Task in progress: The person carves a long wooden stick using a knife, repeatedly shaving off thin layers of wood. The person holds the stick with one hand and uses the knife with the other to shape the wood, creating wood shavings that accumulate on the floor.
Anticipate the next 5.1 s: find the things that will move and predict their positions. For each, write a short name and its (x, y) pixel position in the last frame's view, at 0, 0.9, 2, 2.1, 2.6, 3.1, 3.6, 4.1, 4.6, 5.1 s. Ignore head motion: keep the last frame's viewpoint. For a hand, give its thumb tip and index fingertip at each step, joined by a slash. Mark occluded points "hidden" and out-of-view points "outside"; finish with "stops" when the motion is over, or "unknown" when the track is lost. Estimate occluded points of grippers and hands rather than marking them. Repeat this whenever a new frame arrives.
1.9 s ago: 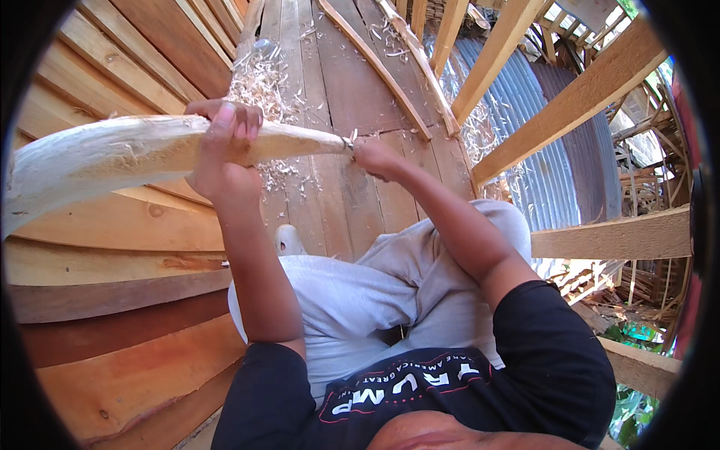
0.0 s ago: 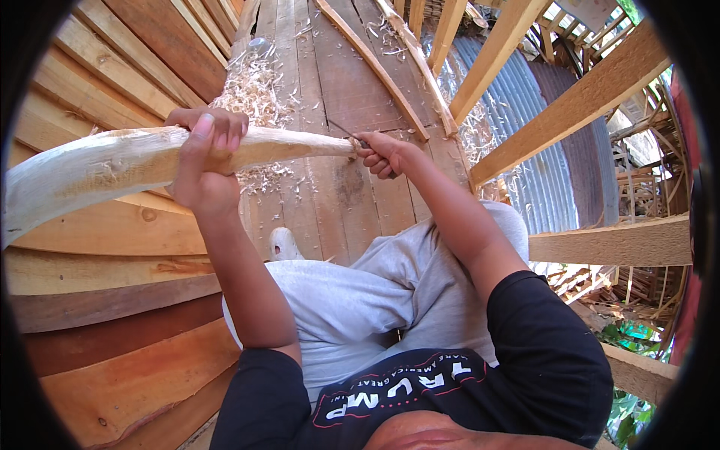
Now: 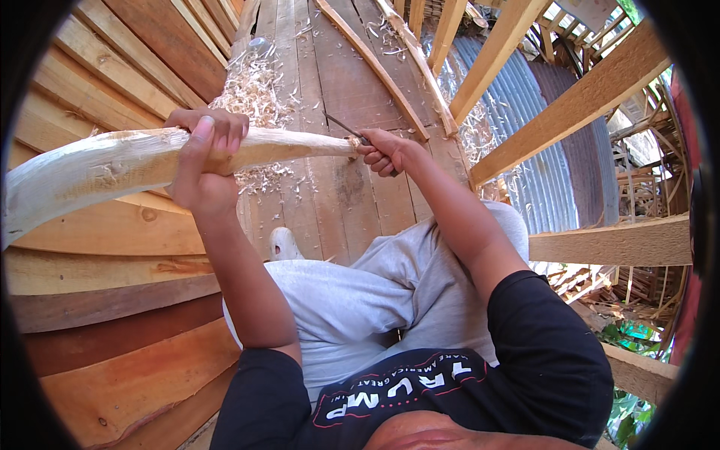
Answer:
long pale wooden stick: (169, 155) (172, 156) (165, 175) (172, 172) (160, 174) (152, 184) (146, 179) (159, 175) (145, 174) (156, 173)
knife with dark handle: (360, 137) (360, 125) (356, 150) (360, 146) (331, 142) (316, 146) (320, 144) (340, 144) (333, 141) (354, 146)
left hand: (201, 128)/(204, 133) (216, 129)/(217, 131) (188, 145)/(186, 148) (206, 142)/(201, 139) (190, 150)/(183, 144) (178, 156)/(174, 154) (175, 149)/(174, 151) (199, 147)/(193, 143) (172, 147)/(169, 148) (192, 142)/(187, 141)
right hand: (355, 134)/(375, 149) (354, 125)/(357, 134) (362, 151)/(361, 152) (368, 151)/(368, 153) (341, 145)/(347, 157) (333, 149)/(337, 157) (334, 143)/(341, 155) (348, 150)/(352, 152) (351, 139)/(354, 155) (365, 151)/(368, 155)

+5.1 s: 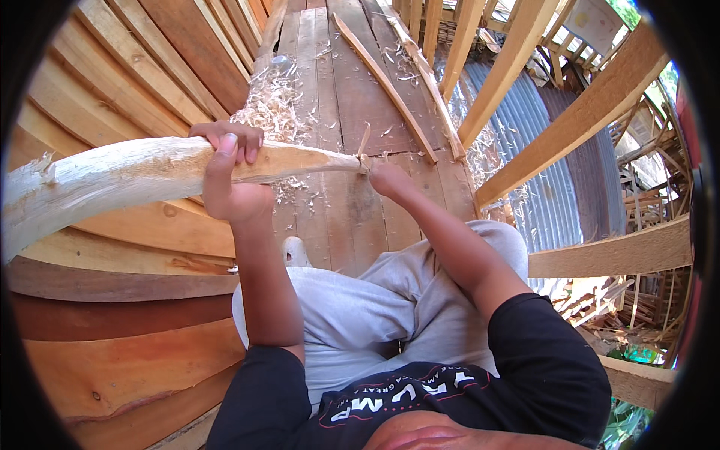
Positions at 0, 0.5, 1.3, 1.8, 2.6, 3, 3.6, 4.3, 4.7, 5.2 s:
long pale wooden stick: (191, 168) (192, 169) (202, 181) (204, 167) (195, 177) (189, 175) (212, 170) (219, 172) (225, 173) (207, 174)
knife with dark handle: (364, 166) (358, 164) (337, 164) (363, 163) (348, 162) (369, 162) (396, 159) (366, 165) (390, 141) (371, 136)
left hand: (227, 145)/(221, 144) (226, 151)/(220, 147) (242, 165)/(229, 157) (239, 153)/(231, 150) (223, 163)/(216, 157) (215, 167)/(211, 161) (196, 154)/(198, 153) (207, 158)/(204, 158) (218, 159)/(216, 158) (226, 162)/(221, 159)
right hand: (374, 171)/(377, 175) (368, 164)/(372, 172) (346, 160)/(351, 168) (370, 166)/(371, 173) (363, 166)/(364, 171) (377, 153)/(386, 163) (391, 158)/(386, 169) (363, 160)/(375, 173) (388, 121)/(389, 141) (373, 139)/(373, 144)

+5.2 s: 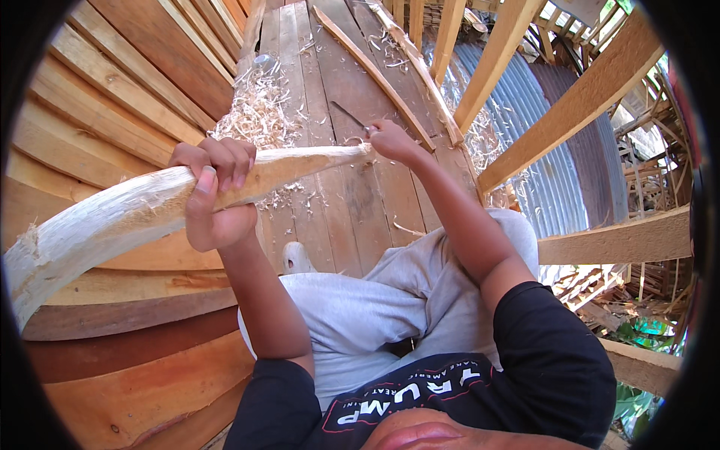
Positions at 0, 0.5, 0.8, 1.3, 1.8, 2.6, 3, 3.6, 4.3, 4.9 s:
long pale wooden stick: (189, 197) (209, 210) (196, 220) (173, 225) (164, 228) (159, 251) (154, 260) (155, 254) (165, 249) (179, 226)
knife with dark handle: (367, 128) (399, 145) (399, 145) (399, 145) (399, 145) (396, 137) (381, 145) (384, 149) (387, 154) (387, 154)
left hand: (207, 181)/(203, 177) (185, 203)/(182, 201) (173, 206)/(171, 206) (155, 217)/(152, 211) (144, 223)/(143, 216) (132, 245)/(132, 237) (127, 255)/(127, 246) (129, 250)/(128, 245) (138, 244)/(137, 236) (152, 221)/(151, 215)
right hand: (369, 131)/(370, 136) (399, 226)/(415, 215) (407, 227)/(408, 223) (336, 100)/(331, 102) (360, 148)/(359, 145) (401, 150)/(408, 147) (383, 148)/(392, 148) (350, 128)/(349, 129) (412, 144)/(415, 139) (401, 135)/(390, 119)

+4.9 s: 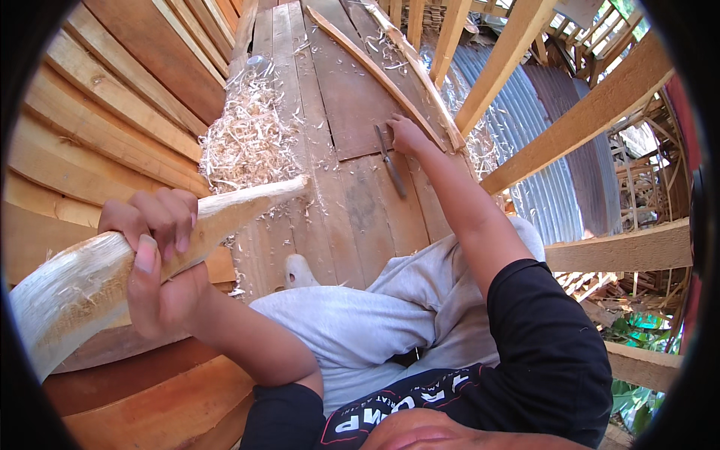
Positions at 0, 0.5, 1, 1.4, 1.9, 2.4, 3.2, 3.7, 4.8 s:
long pale wooden stick: (177, 256) (139, 257) (131, 262) (129, 265) (155, 264) (151, 271) (139, 295) (134, 299) (130, 308)
left hand: (145, 253)/(142, 244) (162, 242)/(156, 232) (150, 243)/(144, 237) (145, 246)/(140, 238) (126, 272)/(123, 261) (118, 268)/(118, 261) (107, 295)/(107, 283) (100, 303)/(102, 290) (98, 310)/(100, 296)
right hand: (399, 139)/(388, 122) (400, 158)/(401, 160) (400, 140)/(397, 141) (291, 121)/(288, 124) (316, 131)/(312, 130) (329, 180)/(327, 174) (335, 177)/(333, 178) (294, 144)/(289, 144) (310, 100)/(309, 92)

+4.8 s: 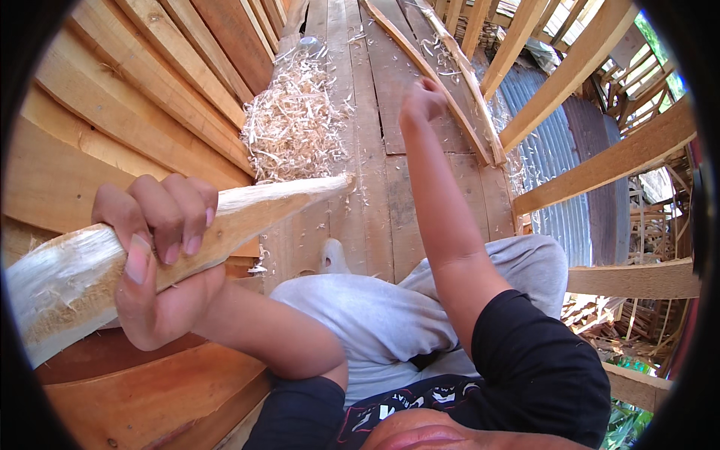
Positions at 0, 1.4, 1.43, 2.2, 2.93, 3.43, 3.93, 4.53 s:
long pale wooden stick: (180, 263) (183, 255) (181, 257) (165, 265) (161, 200) (195, 179) (240, 184) (292, 158)
knife with dark handle: (439, 158) (439, 158) (439, 158) (439, 158) (437, 163) (450, 141) (437, 162) (418, 169)
left hand: (132, 260)/(136, 242) (137, 246)/(141, 227) (137, 247)/(140, 227) (126, 264)/(129, 240) (202, 190)/(200, 181) (274, 146)/(259, 136) (284, 156)/(278, 154) (333, 152)/(308, 138)
right hand: (374, 88)/(373, 81) (374, 176)/(369, 176) (374, 178)/(370, 178) (368, 147)/(364, 144) (438, 161)/(443, 159) (434, 153)/(440, 149) (411, 167)/(412, 169) (390, 178)/(396, 192)

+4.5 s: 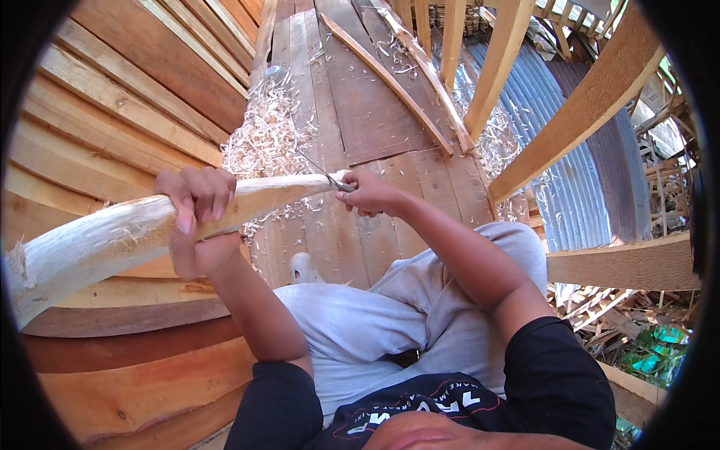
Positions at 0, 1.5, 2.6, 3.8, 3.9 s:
long pale wooden stick: (169, 225) (180, 225) (187, 217) (157, 227) (154, 219)
knife with dark handle: (338, 184) (325, 195) (324, 175) (296, 182) (298, 183)
left hand: (184, 218)/(183, 207) (171, 233)/(163, 216) (170, 227)/(173, 209) (188, 232)/(187, 211) (174, 225)/(175, 206)
right hand: (338, 192)/(349, 203) (343, 213)/(354, 213) (338, 175)/(342, 192) stops

